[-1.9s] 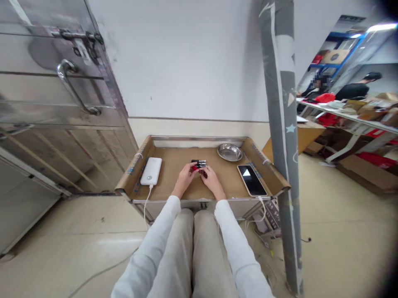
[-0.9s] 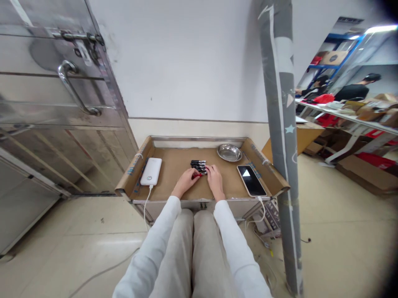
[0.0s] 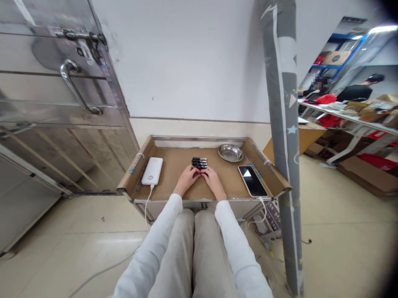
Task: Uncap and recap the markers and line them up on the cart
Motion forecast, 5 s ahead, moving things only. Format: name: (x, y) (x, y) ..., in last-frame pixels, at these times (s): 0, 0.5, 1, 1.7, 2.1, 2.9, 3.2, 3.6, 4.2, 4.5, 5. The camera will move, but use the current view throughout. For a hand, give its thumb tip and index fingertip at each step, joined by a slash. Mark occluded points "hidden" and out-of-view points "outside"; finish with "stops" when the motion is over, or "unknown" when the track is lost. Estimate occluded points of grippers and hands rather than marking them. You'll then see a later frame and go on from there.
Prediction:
left hand: (200, 175)/(200, 173) (196, 173)/(196, 173) (187, 169)/(188, 168) (186, 169)/(186, 168) (186, 169)/(186, 168) (198, 174)/(198, 174) (198, 175)/(199, 174) (198, 171)/(198, 170) (198, 168)/(200, 168) (198, 168)/(201, 167) (198, 170)/(201, 164)
right hand: (203, 174)/(199, 173) (205, 173)/(201, 172) (212, 171)/(210, 170) (212, 171)/(209, 171) (211, 171)/(209, 171) (203, 174)/(202, 173) (204, 174)/(203, 173) (204, 171)/(202, 171) (204, 169)/(201, 168) stops

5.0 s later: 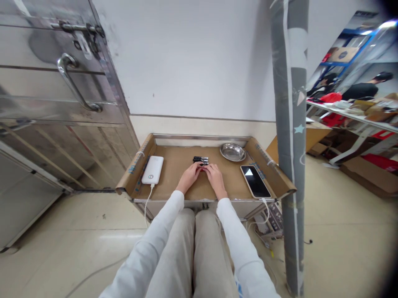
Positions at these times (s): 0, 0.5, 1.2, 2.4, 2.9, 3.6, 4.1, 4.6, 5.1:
red-capped marker: (201, 167) (202, 172) (202, 167) (182, 164) stops
left hand: (200, 169)/(203, 163) (204, 174)/(203, 172) (201, 169)/(201, 166) (183, 170)/(186, 166) (191, 175)/(196, 174) (198, 169)/(200, 168) (198, 169)/(201, 169) (199, 170)/(202, 165) (202, 171)/(201, 169)
right hand: (206, 169)/(202, 168) (210, 167)/(207, 165) (212, 166)/(209, 163) (208, 170)/(206, 169) (208, 170)/(206, 169) (206, 170)/(204, 169) (206, 169)/(202, 169) (205, 169)/(202, 168) (210, 167)/(209, 167)

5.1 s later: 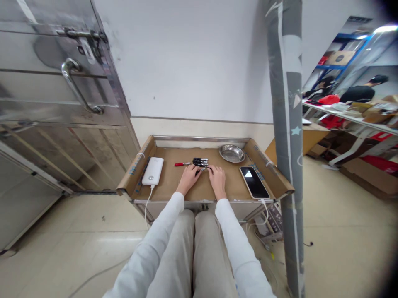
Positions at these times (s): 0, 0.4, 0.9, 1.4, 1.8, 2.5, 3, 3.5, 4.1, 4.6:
black-capped marker: (202, 168) (197, 170) (183, 167) stops
black-capped marker: (200, 165) (200, 165) (200, 165) (200, 165) (200, 165) (201, 165) (202, 165) (202, 165) (201, 168) (188, 166)
left hand: (201, 172)/(201, 171) (199, 170)/(200, 168) (185, 167)/(186, 167) (186, 167)/(186, 164) (193, 169)/(196, 165) (199, 170)/(198, 169) (201, 171)/(201, 170) (199, 170)/(203, 165) (201, 170)/(200, 169) (192, 166)/(191, 165)
right hand: (209, 168)/(208, 168) (205, 171)/(201, 163) (209, 171)/(204, 163) (209, 172)/(204, 166) (209, 171)/(204, 166) (206, 171)/(205, 170) (205, 170)/(202, 169) (207, 168)/(205, 166) (209, 168)/(207, 167) (207, 170)/(203, 159)

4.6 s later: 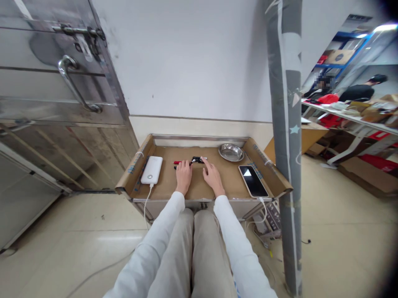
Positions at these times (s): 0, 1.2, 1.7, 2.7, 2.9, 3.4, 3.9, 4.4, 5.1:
black-capped marker: (200, 161) (199, 160) (199, 162) (201, 169) (200, 167) (191, 166) (179, 170) stops
left hand: (191, 165)/(190, 164) (193, 169)/(196, 167) (198, 166)/(198, 166) (204, 171)/(202, 170) (200, 168)/(199, 168) (195, 166)/(193, 166) (186, 169)/(186, 166) (196, 166)/(197, 166) (198, 166)/(200, 167)
right hand: (206, 170)/(202, 158) (207, 166)/(203, 162) (204, 166)/(204, 166) (210, 165)/(209, 164) (208, 167)/(206, 166) (201, 172)/(199, 159) (201, 165)/(197, 159) (204, 164)/(203, 161) (205, 166)/(203, 166)

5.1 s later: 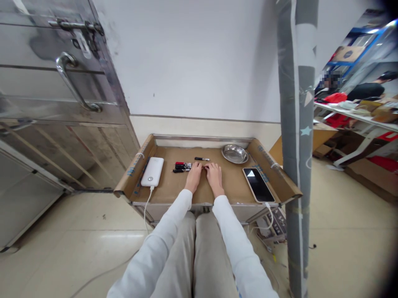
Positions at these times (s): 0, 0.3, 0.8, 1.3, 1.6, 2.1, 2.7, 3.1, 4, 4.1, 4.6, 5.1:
black-capped marker: (182, 169) (182, 169) (182, 169) (182, 169) (182, 169) (182, 169) (182, 169) (182, 169) (194, 162) (196, 164) stops
black-capped marker: (202, 159) (202, 159) (205, 171) (193, 169) (184, 171) (182, 173) (184, 173) (194, 174) (208, 169) (208, 169) hidden hidden
left hand: (200, 168)/(203, 168) (202, 167)/(206, 163) (205, 172)/(204, 172) (195, 171)/(197, 167) (186, 174)/(187, 171) (198, 178)/(200, 178) (179, 176)/(177, 173) (191, 177)/(191, 175) (193, 164)/(195, 161) (194, 166)/(197, 161) (207, 174)/(210, 173) (208, 174)/(210, 172)
right hand: (207, 168)/(205, 167) (210, 170)/(208, 169) (215, 169)/(212, 168) (204, 175)/(199, 163) (231, 174)/(235, 165) (248, 184)/(266, 181) (239, 178)/(253, 176) (204, 170)/(200, 170) (210, 165)/(205, 165) (213, 163)/(206, 165) (213, 161)/(202, 163) (208, 167)/(204, 163)

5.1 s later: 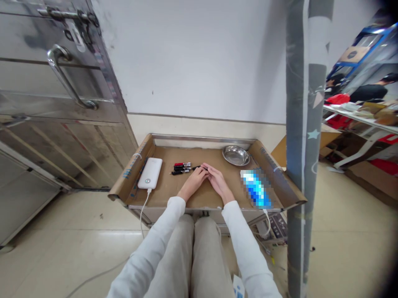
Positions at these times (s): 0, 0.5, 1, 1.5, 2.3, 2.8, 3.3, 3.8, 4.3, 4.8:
black-capped marker: (180, 172) (180, 172) (180, 172) (180, 172) (188, 178) (199, 168) stops
left hand: (208, 176)/(210, 175) (198, 172)/(200, 172) (197, 171)/(196, 172) (195, 167)/(198, 164) (186, 179)/(185, 177) (200, 169)/(200, 165) (188, 162)/(188, 161) (196, 173)/(198, 169) (197, 172)/(196, 168) (197, 171)/(197, 166)
right hand: (209, 169)/(205, 165) (205, 173)/(198, 167) (207, 171)/(203, 170) (208, 171)/(204, 169) (206, 174)/(201, 169) (205, 177)/(201, 171) (204, 175)/(200, 174) (211, 176)/(207, 174) (218, 175)/(214, 171) (266, 181)/(256, 182)

